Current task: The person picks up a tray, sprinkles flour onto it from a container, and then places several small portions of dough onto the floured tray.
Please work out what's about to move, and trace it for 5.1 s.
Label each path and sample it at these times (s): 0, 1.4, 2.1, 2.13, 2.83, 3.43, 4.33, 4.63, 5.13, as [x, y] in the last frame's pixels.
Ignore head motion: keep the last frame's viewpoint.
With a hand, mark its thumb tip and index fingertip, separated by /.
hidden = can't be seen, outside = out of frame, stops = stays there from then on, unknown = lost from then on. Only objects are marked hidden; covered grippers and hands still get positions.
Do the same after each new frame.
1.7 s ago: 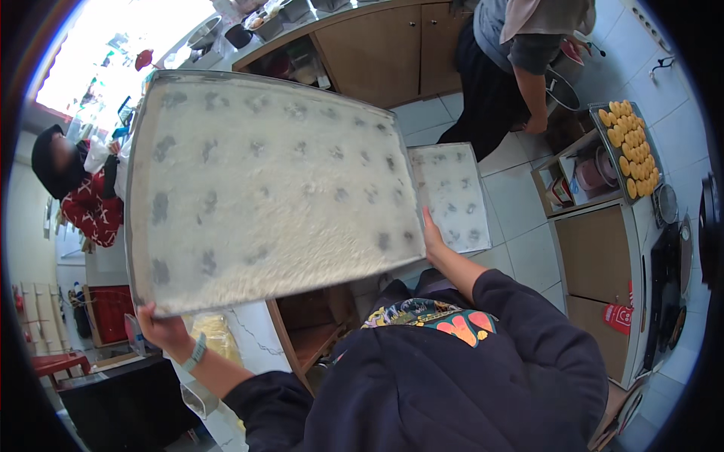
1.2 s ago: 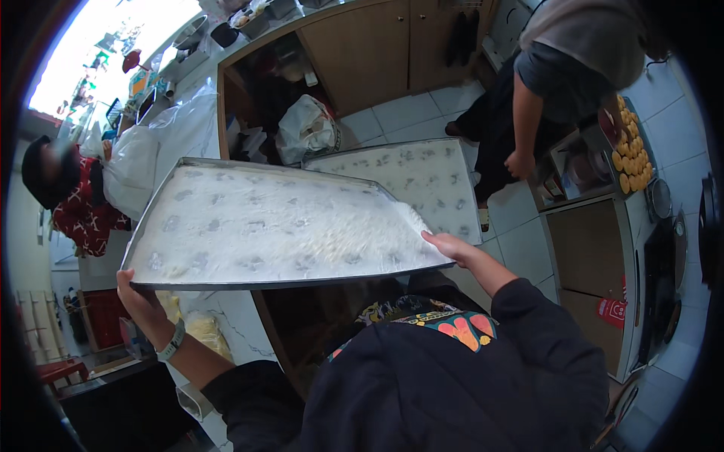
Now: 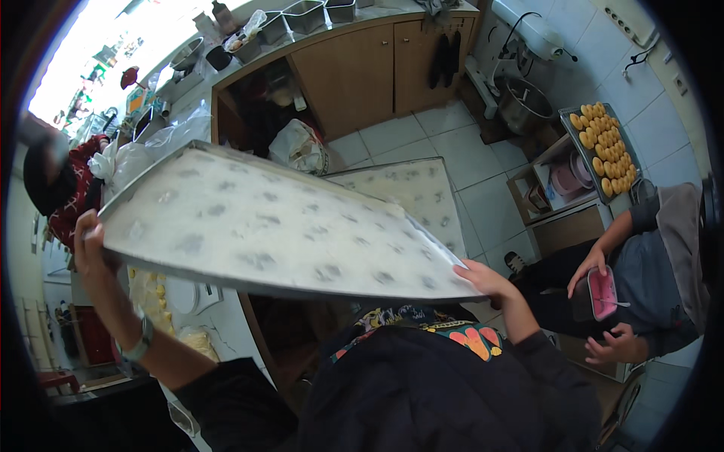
large floured baking tray: [283, 228] [411, 169] [406, 156] [405, 152] [368, 210] [262, 267] [351, 197] [376, 181] [391, 179]
left hand: [97, 215]/[101, 204] [305, 277]/[316, 273] [292, 253]/[317, 255] [285, 249]/[309, 254] [255, 227]/[262, 240] [124, 279]/[134, 252] [239, 298]/[238, 283] [285, 278]/[307, 285] [282, 263]/[304, 262]
right hand: [449, 264]/[443, 264] [589, 162]/[582, 165] [574, 184]/[570, 185] [567, 188]/[563, 189] [496, 230]/[493, 242] [428, 261]/[430, 274] [506, 200]/[504, 210] [527, 174]/[527, 177] [542, 196]/[538, 195]

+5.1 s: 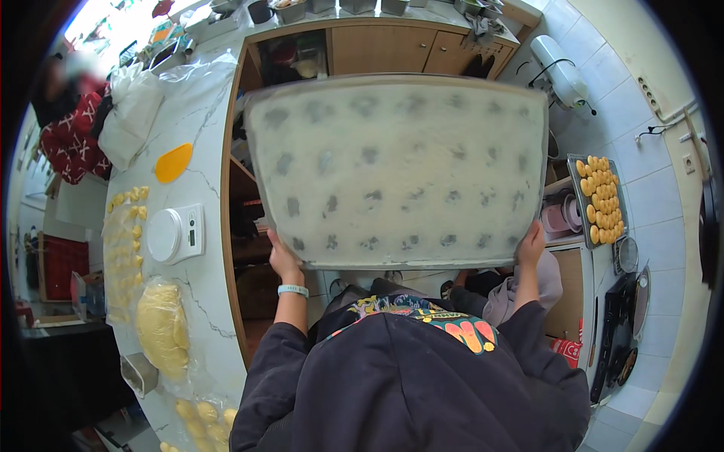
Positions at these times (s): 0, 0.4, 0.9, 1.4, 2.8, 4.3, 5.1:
large floured baking tray: [398, 172] [376, 204] [367, 221] [364, 213] [264, 238] stops
white digital kitchen scale: [175, 234] [175, 234] [175, 234] [175, 234] [177, 232] [172, 144] [172, 144]
small yellow dough ball: hidden hidden hidden hidden [134, 201] [182, 232] [175, 236]
left hand: [268, 231]/[288, 235] [268, 230]/[277, 249] [279, 246]/[282, 263] [290, 260]/[290, 262] [247, 385]/[252, 392] [245, 388]/[252, 394] [242, 386]/[250, 393]
right hand: [534, 221]/[529, 220] [485, 239]/[483, 245] [461, 238]/[459, 247] [425, 206]/[426, 209] [205, 243]/[185, 204] [194, 232]/[186, 229] [172, 226]/[167, 224]

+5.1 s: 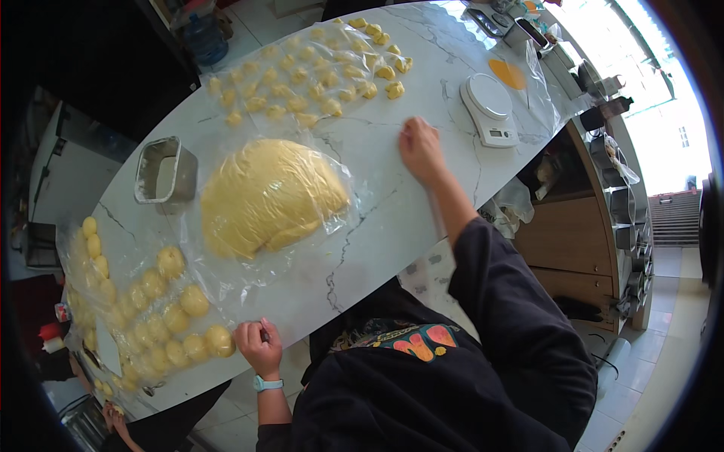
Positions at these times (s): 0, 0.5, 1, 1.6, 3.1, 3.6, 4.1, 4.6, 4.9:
small yellow dough ball: [416, 176] [411, 170] [409, 182] [453, 181] hidden [406, 268] stops
small yellow dough ball: hidden hidden hidden hidden [423, 94] [410, 118] [396, 146] [381, 176] [389, 197]
right hand: [403, 144]/[405, 139] [401, 161]/[408, 150] [400, 172]/[401, 168] [442, 192]/[445, 169] [419, 98]/[424, 90] [390, 197]/[397, 193] [400, 146]/[405, 143] [383, 162]/[383, 156] [389, 191]/[388, 185]

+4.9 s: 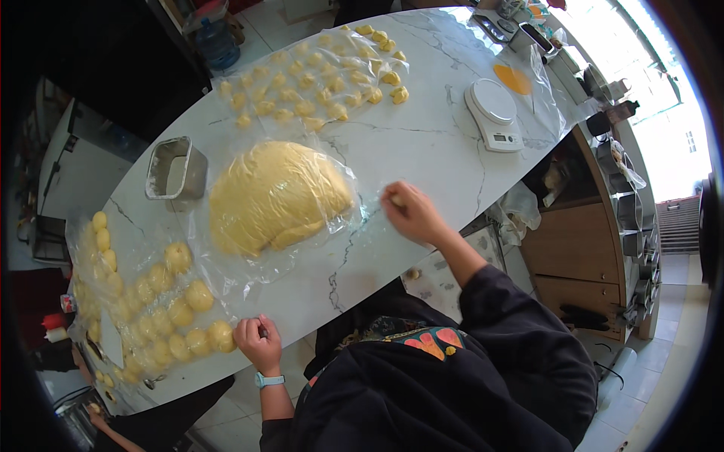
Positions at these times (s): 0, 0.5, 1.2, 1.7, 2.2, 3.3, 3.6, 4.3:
clear plastic sheet: [308, 79] [308, 79] [308, 79] [308, 79] [332, 78] [323, 80] stops
small yellow dough ball: [397, 200] [414, 183] [436, 266] stops
small yellow dough ball: hidden hidden hidden hidden [430, 55] [412, 153] [405, 187] [407, 192]
left hand: [262, 315]/[262, 330] [259, 315]/[259, 331] [245, 317]/[247, 334] [253, 316]/[254, 333] [257, 323]/[260, 338] [259, 315]/[261, 331] stops
right hand: [398, 194]/[398, 189] [407, 192]/[413, 168] [430, 270]/[439, 260] [459, 149]/[459, 142] [422, 65]/[429, 52] [415, 171]/[421, 168] [411, 170]/[418, 170] [408, 200]/[417, 171]

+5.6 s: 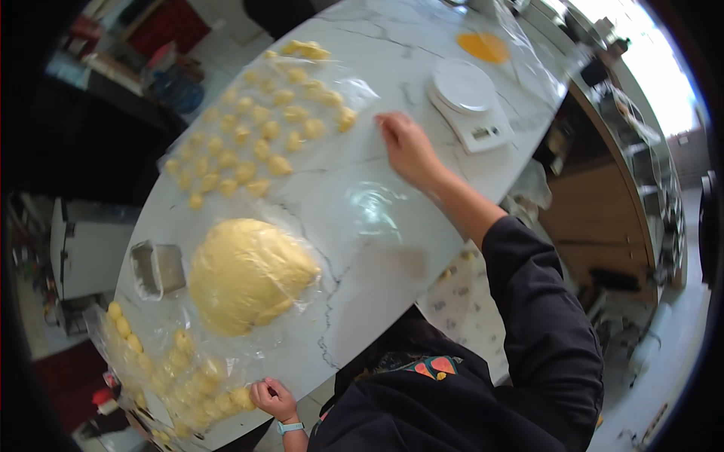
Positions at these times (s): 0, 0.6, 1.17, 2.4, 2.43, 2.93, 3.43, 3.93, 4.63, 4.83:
small yellow dough ball: hidden [372, 74] hidden [382, 239] [391, 236] [397, 233] [402, 230] [408, 227] [418, 214] [420, 211]
right hand: [392, 122]/[385, 113] [378, 73]/[374, 70] [348, 247]/[349, 238] [373, 242]/[377, 225] [384, 244]/[391, 225] [389, 195]/[390, 188] [355, 216]/[349, 204] [400, 241]/[406, 211] [364, 236]/[365, 231] [413, 206]/[416, 201]

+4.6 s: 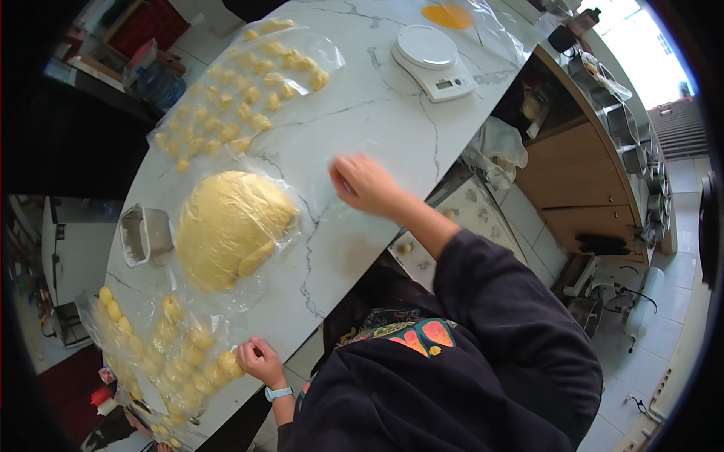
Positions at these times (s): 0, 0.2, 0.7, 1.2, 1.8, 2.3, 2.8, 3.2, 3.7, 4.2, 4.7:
small yellow dough ball: [390, 159] [392, 157] [395, 163] [474, 206] hidden hidden hidden hidden hidden hidden hidden
small yellow dough piece: hidden hidden hidden hidden hidden [291, 23] [293, 8] [329, 86] [323, 161] stops
small yellow dough piece: hidden hidden hidden hidden hidden [275, 25] [298, 8] [338, 88] [384, 153] [375, 164] [366, 175]
left hand: [253, 337]/[259, 352] [255, 339]/[261, 353] [250, 335]/[256, 350] [234, 344]/[240, 356] [246, 342]/[253, 356] [261, 345]/[269, 358] [260, 348]/[268, 361] [257, 340]/[264, 354] stops
right hand: [341, 184]/[341, 178] [385, 153]/[388, 147] [396, 171]/[398, 138] [469, 201]/[474, 198] [475, 146]/[480, 140] [312, 35]/[314, 25] [300, 5]/[305, 4] [334, 96]/[331, 86] [382, 126]/[384, 115] [368, 115]/[372, 108] [364, 170]/[367, 164]

